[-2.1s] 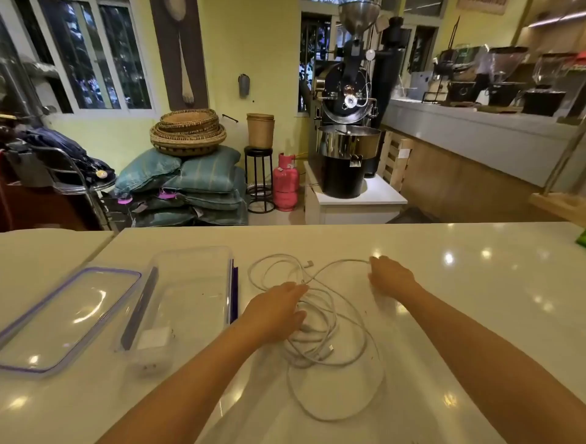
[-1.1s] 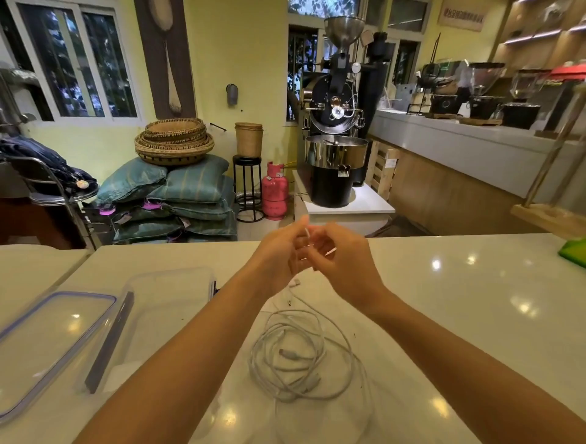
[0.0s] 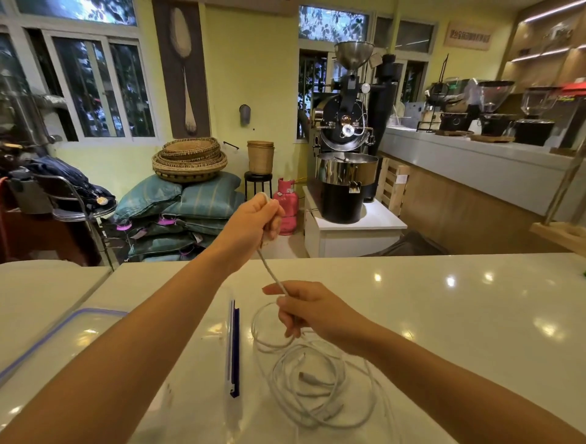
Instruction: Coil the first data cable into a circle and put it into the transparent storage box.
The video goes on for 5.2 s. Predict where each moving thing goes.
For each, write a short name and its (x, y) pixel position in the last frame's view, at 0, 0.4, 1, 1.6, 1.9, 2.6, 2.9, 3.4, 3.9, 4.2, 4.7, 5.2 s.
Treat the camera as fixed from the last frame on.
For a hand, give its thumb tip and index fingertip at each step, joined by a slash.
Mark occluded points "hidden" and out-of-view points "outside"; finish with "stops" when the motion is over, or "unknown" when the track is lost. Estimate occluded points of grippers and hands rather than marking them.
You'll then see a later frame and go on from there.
light gray data cable: (273, 275) (293, 247) (300, 227) (262, 226) (273, 231) (304, 256) (303, 232) (273, 227) (299, 264) (313, 236) (276, 208) (293, 254)
left hand: (277, 202)/(282, 215) (283, 238)/(285, 258) (307, 202)/(313, 230) (279, 191)/(288, 205) (291, 211)/(295, 226) (306, 238)/(318, 261) (311, 201)/(317, 224) (291, 229)/(293, 244) (309, 250)/(317, 275) (322, 218)/(333, 240) (302, 211)/(305, 223) (301, 242)/(302, 272)
right hand: (276, 295)/(258, 289) (297, 243)/(303, 252) (296, 222)/(289, 229) (277, 260)/(267, 268) (268, 248)/(275, 247) (315, 204)/(307, 196) (272, 263)/(272, 277) (281, 254)/(282, 262) (310, 199)/(321, 195) (300, 211)/(293, 225) (266, 262)/(260, 275) (301, 239)/(308, 239)

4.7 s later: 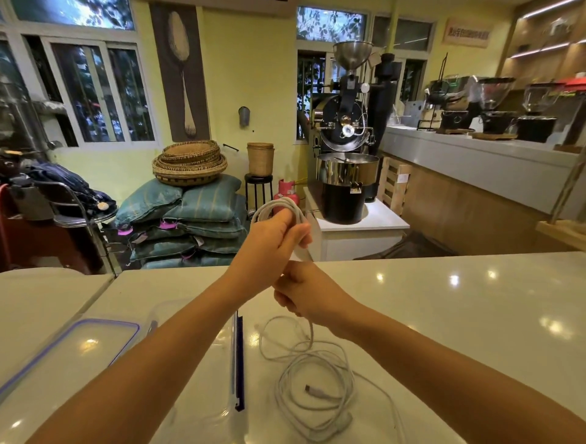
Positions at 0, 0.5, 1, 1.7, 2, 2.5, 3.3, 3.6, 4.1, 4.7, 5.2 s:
light gray data cable: (278, 215) (297, 264) (308, 267) (280, 235) (290, 274) (289, 283) (299, 286) (304, 286) (295, 295) (226, 303) (179, 340)
left hand: (305, 218)/(309, 231) (305, 251)/(307, 281) (318, 238)/(329, 270) (298, 235)/(299, 259) (310, 262)/(316, 282) (309, 294)/(318, 292) (303, 264)/(311, 268) (305, 261)/(312, 269) (298, 266)/(310, 278) (233, 281)/(236, 284) (177, 323)/(177, 321)
right hand: (269, 271)/(263, 285) (306, 248)/(312, 248) (321, 221)/(316, 227) (276, 289)/(261, 290) (287, 277)/(288, 278) (297, 283)/(306, 290) (309, 289)/(299, 277) (305, 273)/(297, 262) (304, 280)/(298, 266) (238, 273)/(237, 270) (192, 314)/(191, 312)

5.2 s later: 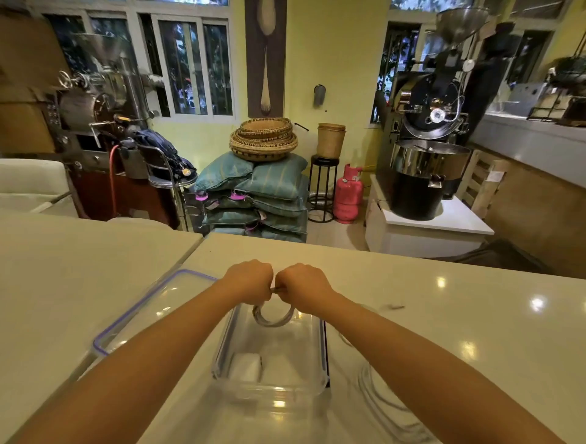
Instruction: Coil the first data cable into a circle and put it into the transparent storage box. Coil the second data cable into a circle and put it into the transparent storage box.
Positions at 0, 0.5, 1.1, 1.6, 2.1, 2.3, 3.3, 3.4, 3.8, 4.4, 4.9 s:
thin white data cable: (371, 334) (371, 334) (371, 334) (371, 334) (371, 334) (392, 339) (387, 299) (392, 294) (459, 278) (452, 251) (421, 243)
left hand: (266, 289)/(264, 287) (261, 286)/(262, 283) (262, 285)/(262, 280) (320, 269)/(325, 272) (369, 308)/(380, 303) (368, 308)/(381, 292) (413, 242)/(410, 241) (421, 234)/(417, 232) (473, 172)/(485, 197) (497, 137)/(539, 144) (465, 80)/(504, 82)
right hand: (279, 284)/(277, 282) (277, 291)/(274, 290) (277, 291)/(280, 283) (357, 252)/(349, 246) (412, 315)/(408, 305) (406, 325)/(403, 314) (421, 256)/(413, 272) (431, 246)/(427, 264) (504, 170)/(498, 182) (461, 197)/(475, 181) (426, 221)/(417, 212)

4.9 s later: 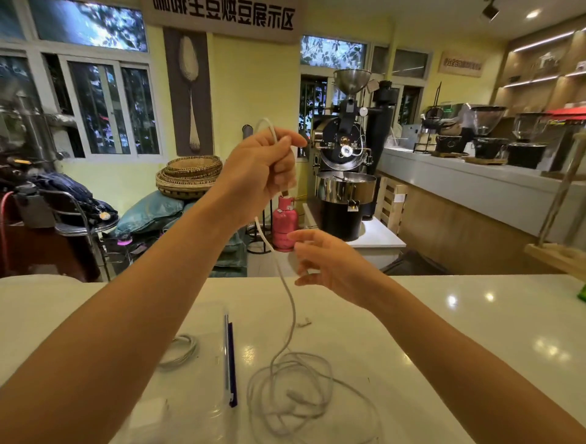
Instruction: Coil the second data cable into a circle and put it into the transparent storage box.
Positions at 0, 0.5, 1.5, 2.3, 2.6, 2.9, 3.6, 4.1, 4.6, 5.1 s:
thin white data cable: (277, 265) (324, 188) (303, 265) (332, 248) (330, 245) (291, 227) (313, 275) (311, 212) (289, 255) (320, 253)
left hand: (289, 142)/(306, 146) (289, 150)/(305, 171) (291, 203)/(305, 213) (328, 267)/(334, 284) (341, 229)/(355, 243) (308, 202)/(320, 214) (327, 275)/(331, 303) (330, 201)/(333, 222) (304, 260)/(301, 281) (337, 249)/(341, 274)
right hand: (287, 246)/(281, 240) (323, 196)/(304, 214) (330, 274)/(323, 277) (343, 214)/(349, 211) (315, 219)/(315, 233) (283, 285)/(269, 289) (330, 221)/(335, 226) (277, 274)/(275, 293) (302, 267)/(304, 275) (324, 221)/(318, 231)

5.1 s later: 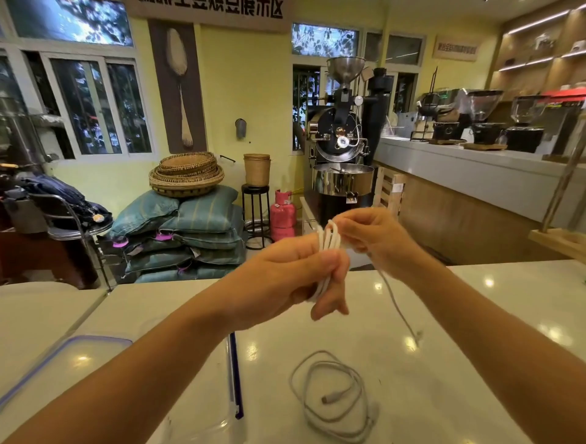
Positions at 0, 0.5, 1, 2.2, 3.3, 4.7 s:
thin white data cable: (327, 255) (299, 210) (318, 275) (301, 257) (302, 296) (299, 302)
left hand: (351, 254)/(356, 282) (324, 211)/(327, 235) (339, 281)/(330, 304) (317, 255)/(319, 274) (303, 281)/(320, 283) (299, 281)/(309, 285)
right hand: (329, 219)/(323, 230) (290, 272)/(278, 279) (342, 244)/(344, 248) (299, 270)/(294, 265) (311, 279)/(295, 277) (297, 292)/(306, 290)

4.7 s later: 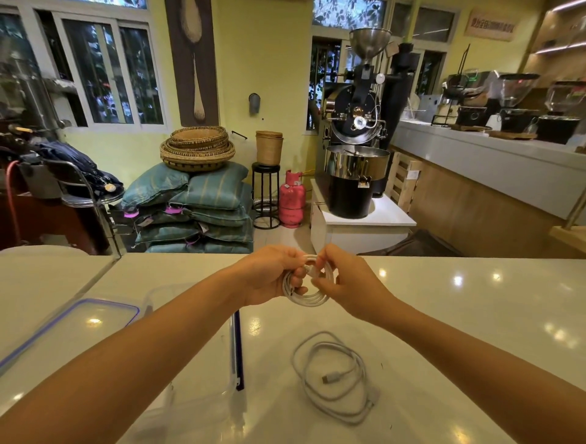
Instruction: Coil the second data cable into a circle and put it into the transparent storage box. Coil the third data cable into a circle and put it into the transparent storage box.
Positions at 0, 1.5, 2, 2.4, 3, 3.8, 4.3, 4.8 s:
thin white data cable: (307, 281) (228, 290) (186, 303) (196, 319) (204, 317) (207, 319) (213, 326) (213, 326)
left hand: (308, 260)/(318, 265) (245, 256)/(252, 268) (191, 278)/(198, 286) (192, 299)/(190, 297) (198, 303)/(192, 307) (201, 295)/(199, 306) (259, 273)/(262, 272) (307, 327)/(309, 319)
right hand: (306, 271)/(315, 269) (257, 275)/(262, 269) (190, 271)/(193, 264) (197, 292)/(196, 289) (206, 294)/(209, 293) (226, 297)/(227, 291) (287, 282)/(283, 272) (354, 338)/(353, 336)

